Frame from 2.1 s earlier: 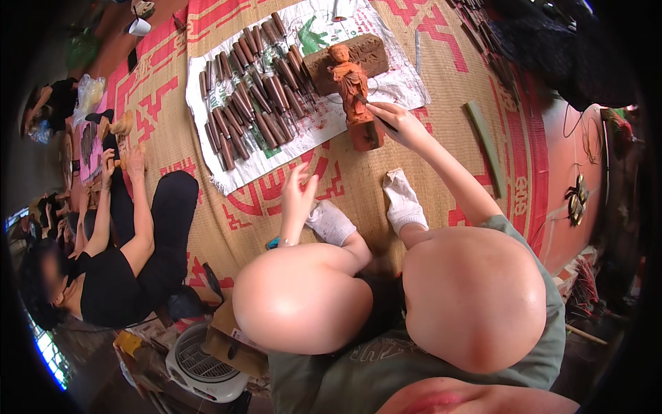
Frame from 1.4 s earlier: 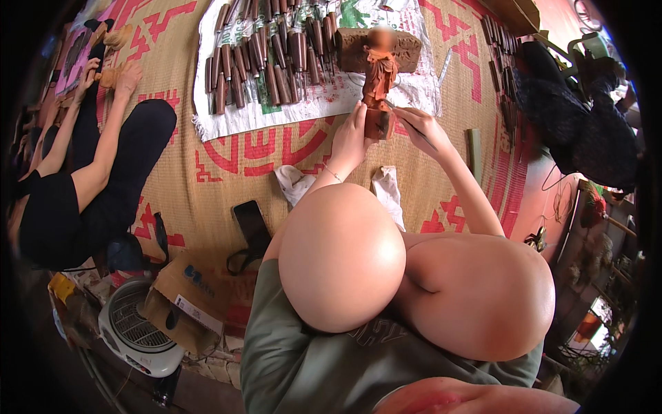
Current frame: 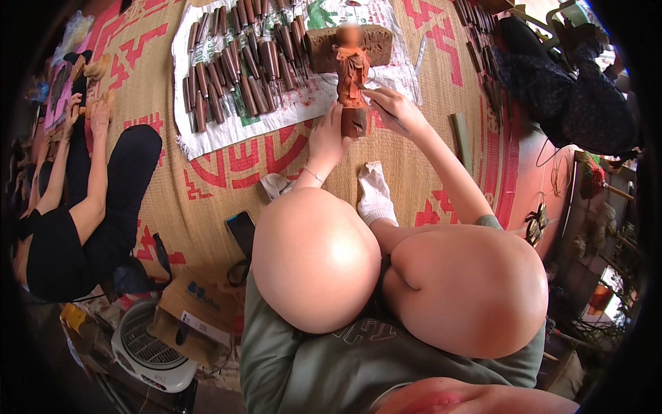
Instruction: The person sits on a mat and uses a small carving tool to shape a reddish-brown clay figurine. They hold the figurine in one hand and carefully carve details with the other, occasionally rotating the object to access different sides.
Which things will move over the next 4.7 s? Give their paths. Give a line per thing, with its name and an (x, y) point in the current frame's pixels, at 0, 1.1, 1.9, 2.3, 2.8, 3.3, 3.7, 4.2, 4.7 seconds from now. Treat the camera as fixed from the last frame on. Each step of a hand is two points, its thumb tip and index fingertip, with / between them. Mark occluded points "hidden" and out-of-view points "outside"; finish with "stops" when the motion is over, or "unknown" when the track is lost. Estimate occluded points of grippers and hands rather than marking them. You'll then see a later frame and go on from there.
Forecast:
reddish-brown carved figurine: (353, 80) (361, 78) (353, 79) (353, 80) (353, 80) (350, 77) (345, 80) (349, 76) (338, 80)
dark flat carving tool: (381, 108) (392, 128) (380, 105) (379, 120) (380, 107) (374, 110) (378, 117) (387, 91) (387, 102)
right hand: (377, 107)/(368, 91) (387, 128)/(372, 105) (382, 117)/(367, 94) (375, 118)/(366, 104) (377, 110)/(368, 95) (372, 114)/(362, 99) (374, 121)/(361, 109) (378, 94)/(368, 79) (377, 102)/(370, 90)

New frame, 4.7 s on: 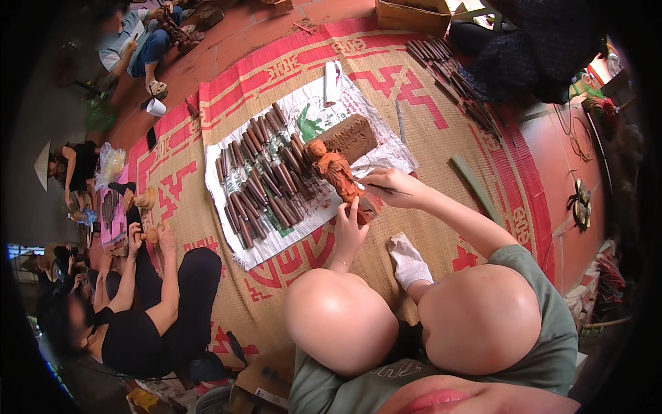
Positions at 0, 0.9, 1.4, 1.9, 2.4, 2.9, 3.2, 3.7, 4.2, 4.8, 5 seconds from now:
dark flat carving tool: (376, 187) (378, 175) (378, 189) (376, 197) (368, 196) (369, 193) (374, 197) (367, 195) (375, 199) (378, 203) (376, 197)
left hand: (368, 224)/(355, 197) (378, 199)/(344, 200) (379, 196)/(351, 199) (377, 196)/(350, 199) (375, 200)/(343, 201) (375, 200)/(345, 200) (375, 197)/(345, 199) (373, 197)/(346, 199) stops
right hand: (368, 191)/(361, 183) (366, 175)/(362, 171) (366, 190)/(361, 183) (361, 196)/(356, 190) (359, 194)/(352, 183) (360, 195)/(351, 183) (363, 197)/(355, 189) (363, 195)/(354, 183) (367, 201)/(354, 190) stops

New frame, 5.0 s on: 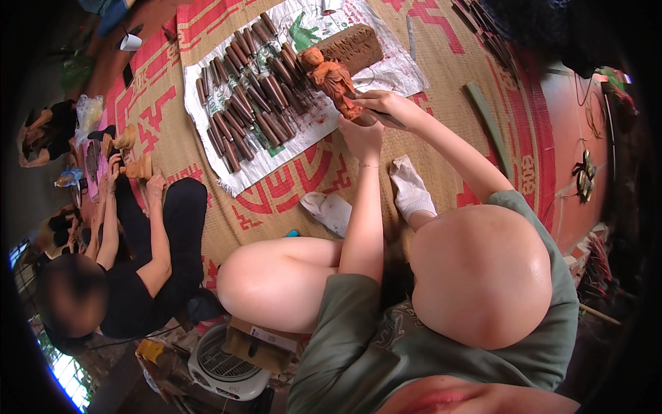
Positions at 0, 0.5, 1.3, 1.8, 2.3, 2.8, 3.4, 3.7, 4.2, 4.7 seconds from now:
dark flat carving tool: (381, 114) (382, 120) (380, 124) (377, 123) (377, 109) (380, 102) (382, 101) (377, 113) (374, 128) (375, 117)
right hand: (372, 115)/(355, 103) (373, 118)/(358, 107) (376, 128)/(357, 115) (373, 125)/(355, 116) (365, 110)/(357, 103) (368, 104)/(358, 99) (367, 104)/(360, 101) (362, 112)/(359, 105) (361, 125)/(360, 118) (358, 112)/(358, 106)

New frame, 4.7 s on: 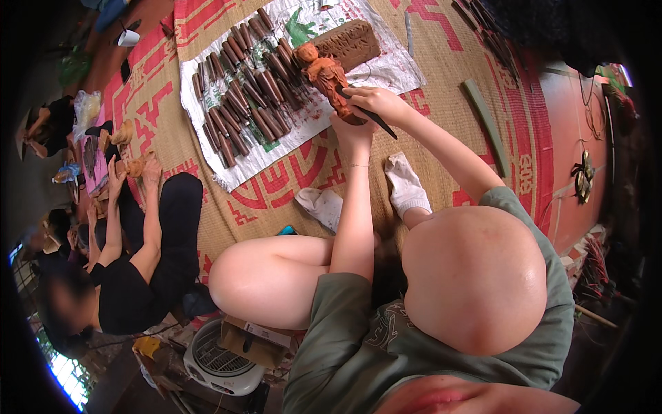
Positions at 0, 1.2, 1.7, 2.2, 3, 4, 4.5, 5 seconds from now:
dark flat carving tool: (369, 114) (375, 122) (379, 113) (376, 115) (378, 105) (392, 108) (379, 98) (371, 102)
right hand: (352, 108)/(352, 102) (357, 114)/(360, 109) (360, 112)/(363, 107) (358, 112)/(364, 109) (361, 106)/(364, 104) (371, 108)/(372, 108) (357, 94)/(359, 89) (361, 106)/(358, 96)

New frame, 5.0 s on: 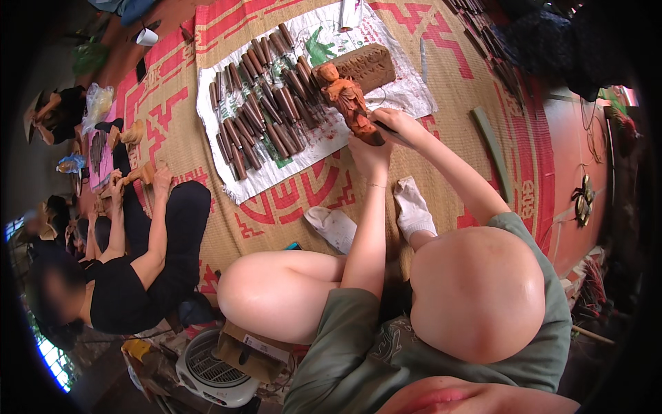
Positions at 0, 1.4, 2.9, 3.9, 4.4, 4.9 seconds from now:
dark flat carving tool: (385, 126) (394, 128) (389, 133) (394, 142) (387, 140) (387, 138)

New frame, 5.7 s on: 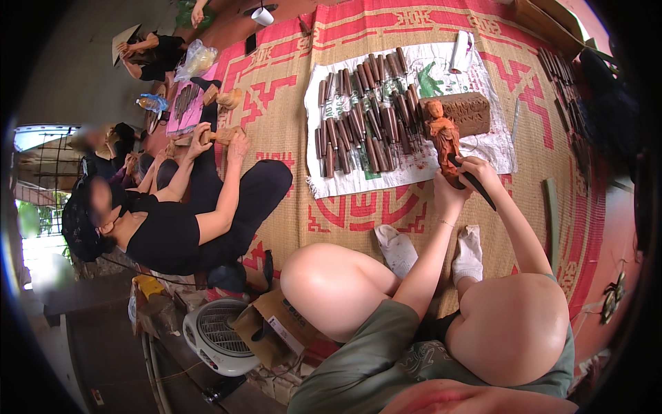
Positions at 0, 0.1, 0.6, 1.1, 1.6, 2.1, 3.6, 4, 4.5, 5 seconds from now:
dark flat carving tool: (476, 184) (475, 185) (474, 178) (475, 182) (475, 186) (475, 182) (469, 181) (468, 183) (471, 182) (461, 193)

